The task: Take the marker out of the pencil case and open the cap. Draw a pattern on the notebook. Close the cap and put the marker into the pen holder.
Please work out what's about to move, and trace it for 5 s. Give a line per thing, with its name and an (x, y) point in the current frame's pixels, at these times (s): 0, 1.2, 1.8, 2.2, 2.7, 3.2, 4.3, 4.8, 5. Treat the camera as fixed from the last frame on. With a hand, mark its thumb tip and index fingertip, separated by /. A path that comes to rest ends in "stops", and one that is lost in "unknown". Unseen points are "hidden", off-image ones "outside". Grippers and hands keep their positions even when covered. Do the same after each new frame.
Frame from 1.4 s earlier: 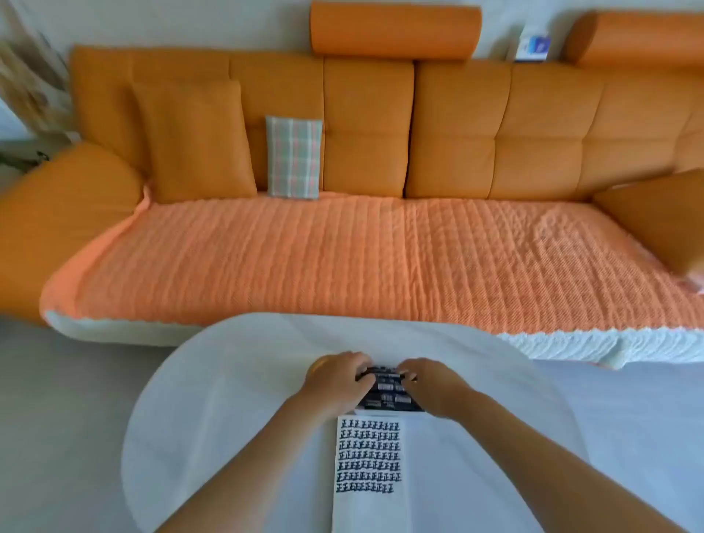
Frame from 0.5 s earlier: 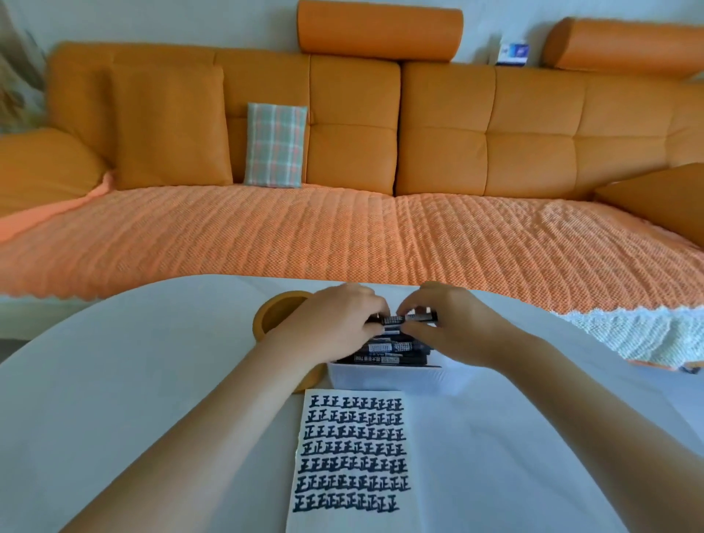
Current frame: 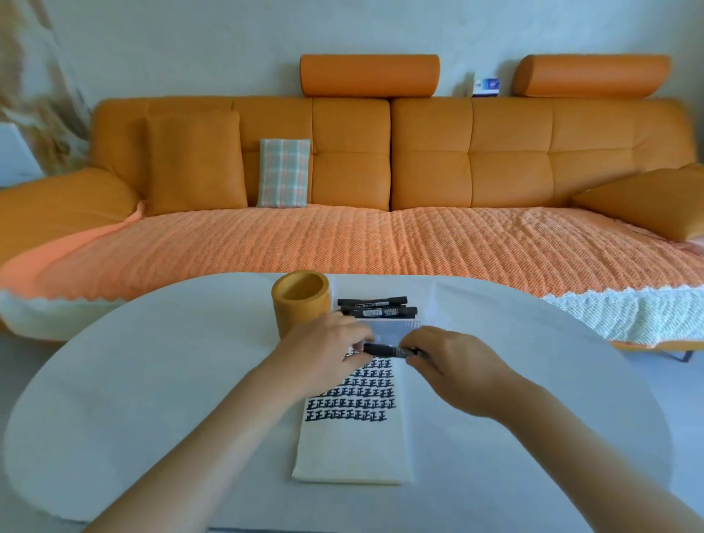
black marker: (387, 351) (369, 382) (432, 406) (439, 405) (438, 408) (438, 410) (449, 399) (390, 382) (362, 366)
black marker cap: (367, 348) (345, 377) (324, 378) (300, 383) (302, 388) (303, 389) (301, 390) (291, 375) (299, 375)
left hand: (376, 352)/(375, 341) (356, 384)/(355, 375) (324, 383)/(321, 384) (326, 423)/(301, 389) (325, 428)/(310, 378) (325, 429)/(309, 376) (321, 422)/(311, 376) (297, 379)/(301, 372) (307, 383)/(305, 368)
right hand: (409, 352)/(402, 350) (363, 396)/(370, 363) (428, 410)/(404, 378) (407, 407)/(409, 408) (402, 406)/(415, 413) (403, 409)/(419, 415) (410, 399)/(424, 405) (397, 366)/(365, 362) (367, 375)/(359, 357)

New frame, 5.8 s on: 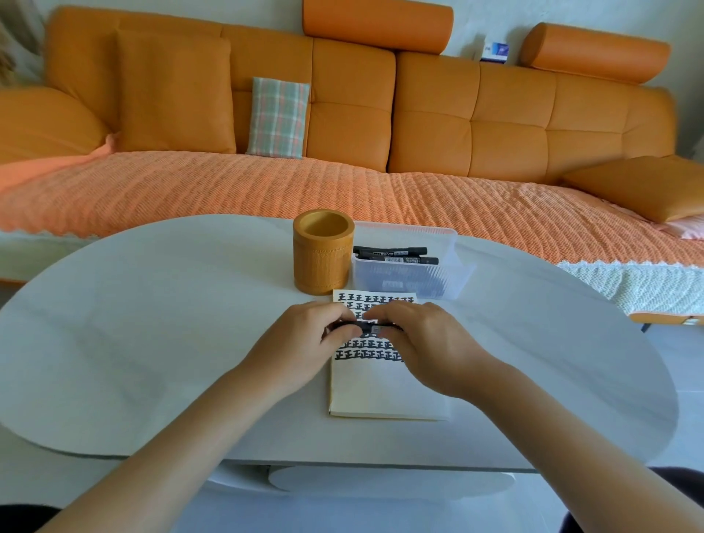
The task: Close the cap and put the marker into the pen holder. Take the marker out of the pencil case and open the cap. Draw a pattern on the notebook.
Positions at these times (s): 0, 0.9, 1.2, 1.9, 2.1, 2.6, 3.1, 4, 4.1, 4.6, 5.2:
black marker: (372, 325) (364, 247) (353, 189) (305, 219) stops
black marker cap: (348, 324) (356, 242) (356, 155) (301, 210) stops
black marker: hidden hidden hidden hidden hidden (382, 235) (388, 307) (383, 331) (380, 330) (370, 329) (395, 341)
black marker cap: hidden hidden hidden hidden hidden (374, 232) (403, 263) (364, 328) (364, 328) (356, 327) (321, 339)
left hand: (359, 328)/(360, 326) (333, 248)/(300, 203) (334, 248)/(305, 209) (325, 247)/(302, 208) (314, 247)/(293, 212) (361, 379)/(354, 285) (371, 332)/(360, 279) (367, 326)/(364, 331) (368, 329)/(365, 331) (359, 326)/(361, 329) (326, 339)/(321, 332)
right hand: (382, 326)/(365, 318) (363, 249)/(354, 245) (351, 172)/(347, 155) (351, 201)/(339, 196) (390, 243)/(379, 245) (382, 231)/(380, 230) (397, 273)/(390, 275) (375, 332)/(376, 323) (374, 335)/(381, 336) (364, 332)/(365, 324) (399, 342)/(366, 307)

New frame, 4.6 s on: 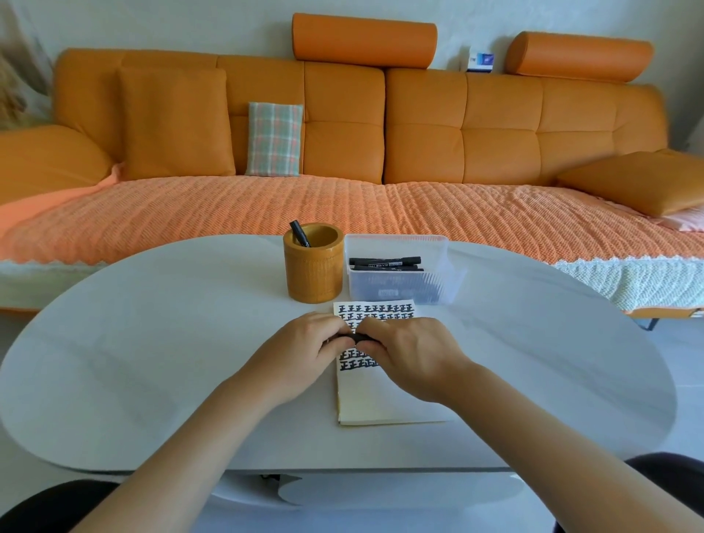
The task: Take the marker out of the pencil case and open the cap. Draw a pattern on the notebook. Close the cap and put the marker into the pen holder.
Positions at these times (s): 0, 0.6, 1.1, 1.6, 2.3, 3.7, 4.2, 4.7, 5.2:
black marker: (364, 337) (388, 348) (388, 359) (385, 367) (388, 366) (392, 336) (369, 330) (357, 336) (369, 344)
black marker cap: (351, 336) (319, 350) (321, 348) (323, 348) (324, 348) (320, 328) (328, 330) (333, 337) (364, 345)
left hand: (354, 335)/(356, 338) (324, 349)/(320, 343) (342, 375)/(333, 335) (343, 379)/(336, 335) (341, 379)/(335, 334) (321, 331)/(325, 321) (329, 333)/(338, 322) (343, 334)/(344, 343) (331, 308)/(336, 318)
right hand: (358, 341)/(360, 333) (393, 348)/(359, 316) (355, 366)/(365, 366) (355, 372)/(368, 373) (360, 375)/(371, 374) (378, 319)/(364, 318) (376, 334)/(362, 324) (367, 337)/(349, 339) (351, 345)/(386, 348)

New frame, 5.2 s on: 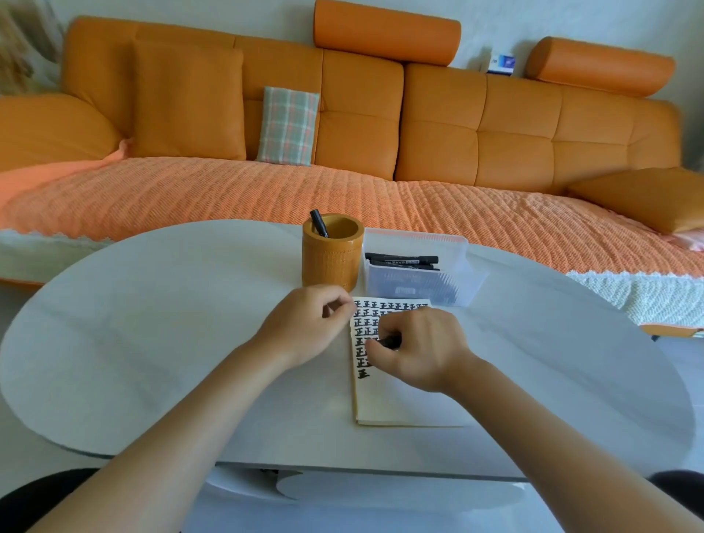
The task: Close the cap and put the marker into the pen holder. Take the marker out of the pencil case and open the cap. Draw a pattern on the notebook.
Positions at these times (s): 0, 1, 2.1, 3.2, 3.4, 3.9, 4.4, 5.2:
black marker: (392, 342) (325, 222) stops
black marker cap: (386, 343) (324, 216) stops
black marker: hidden hidden (379, 244) (400, 309) (399, 296) (381, 325) (376, 330) (401, 324)
black marker cap: hidden hidden (371, 243) (417, 275) (386, 290) (369, 323) (362, 328) (333, 334)
left hand: (353, 303)/(357, 312) (325, 244)/(307, 217) (352, 308)/(358, 289) (387, 328)/(386, 324) (369, 304)/(371, 294) (375, 325)/(376, 321) (370, 328)/(372, 327) (334, 332)/(332, 332)
right hand: (373, 341)/(407, 347) (328, 228)/(325, 219) (382, 240)/(377, 239) (403, 290)/(395, 292) (398, 298)/(384, 293) (378, 327)/(387, 334) (372, 330)/(381, 335) (413, 327)/(391, 340)

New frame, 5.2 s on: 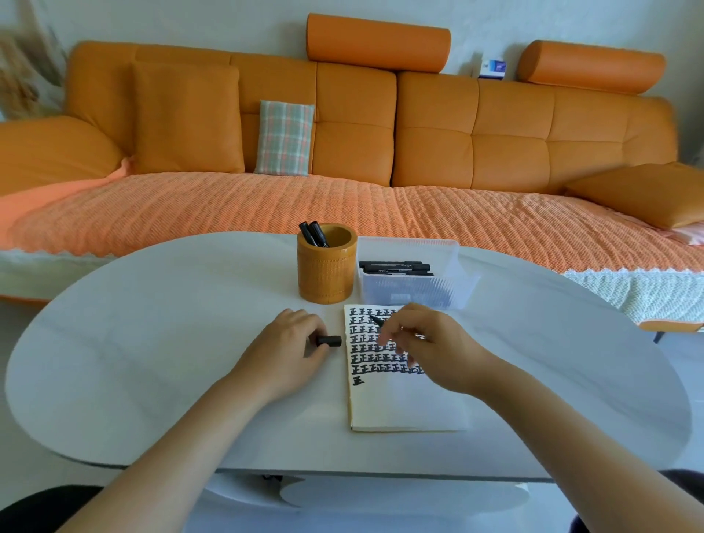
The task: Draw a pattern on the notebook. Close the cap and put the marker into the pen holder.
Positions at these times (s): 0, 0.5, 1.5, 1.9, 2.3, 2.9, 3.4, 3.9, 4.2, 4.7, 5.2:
black marker: (393, 329) (418, 349) (412, 370) (414, 368) (412, 372) (421, 361) (397, 347) (390, 332) (378, 339) (378, 351) (377, 278)
black marker cap: (328, 341) (334, 350) (334, 349) (334, 349) (334, 350) (333, 350) (329, 343) (342, 331) (346, 339) (366, 353) (355, 249)
left hand: (328, 338)/(327, 338) (351, 355)/(354, 327) (354, 365)/(350, 327) (354, 365)/(350, 327) (353, 366)/(350, 326) (355, 363)/(350, 326) (325, 342)/(329, 340) (335, 334)/(342, 329) (342, 340)/(351, 335) (362, 338)/(367, 346) (321, 272)/(290, 243)
right hand: (404, 331)/(382, 345) (390, 347)/(384, 348) (378, 374)/(392, 375) (379, 374)/(393, 377) (376, 378)/(389, 379) (379, 364)/(391, 364) (407, 326)/(377, 327) (397, 331)/(384, 323) (387, 338)/(374, 331) (363, 358)/(394, 363) (352, 273)/(382, 293)

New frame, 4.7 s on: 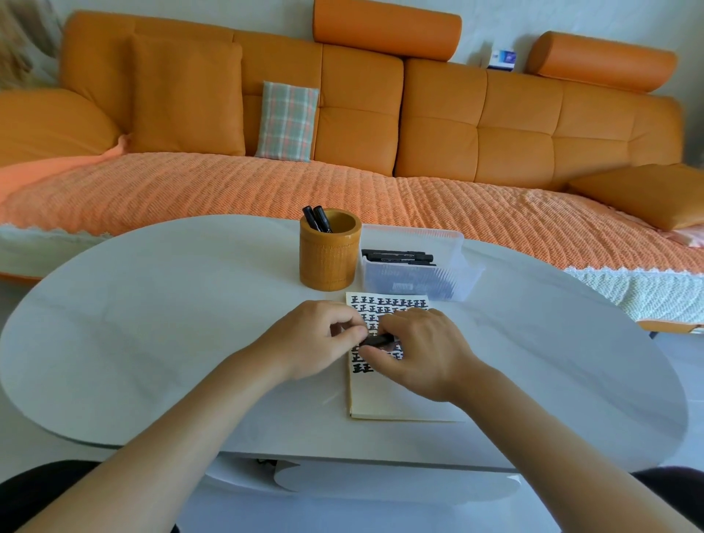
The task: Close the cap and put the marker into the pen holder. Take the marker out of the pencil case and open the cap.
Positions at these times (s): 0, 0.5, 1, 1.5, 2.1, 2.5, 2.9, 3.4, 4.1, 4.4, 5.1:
black marker: (381, 340) (381, 265) (352, 176) (333, 219) stops
black marker cap: (368, 341) (361, 235) (354, 143) (331, 211) stops
black marker: hidden hidden hidden hidden hidden (380, 258) (393, 254) (387, 289) (387, 314) (376, 320) (372, 318)
left hand: (364, 326)/(369, 334) (323, 258)/(292, 227) (330, 255)/(302, 224) (321, 254)/(298, 229) (346, 299)/(349, 286) (345, 297)/(349, 284) (348, 280)/(349, 261) (361, 292)/(365, 284) (372, 317)/(380, 289) (372, 320)/(375, 315) (368, 317)/(372, 314)
right hand: (366, 346)/(396, 353) (356, 260)/(386, 281) (352, 155)/(349, 143) (340, 214)/(335, 197) (391, 258)/(382, 265) (385, 259)/(381, 256) (398, 256)/(384, 252) (394, 297)/(401, 287) (386, 313)/(394, 326) (380, 318)/(383, 327) (375, 318)/(383, 327)

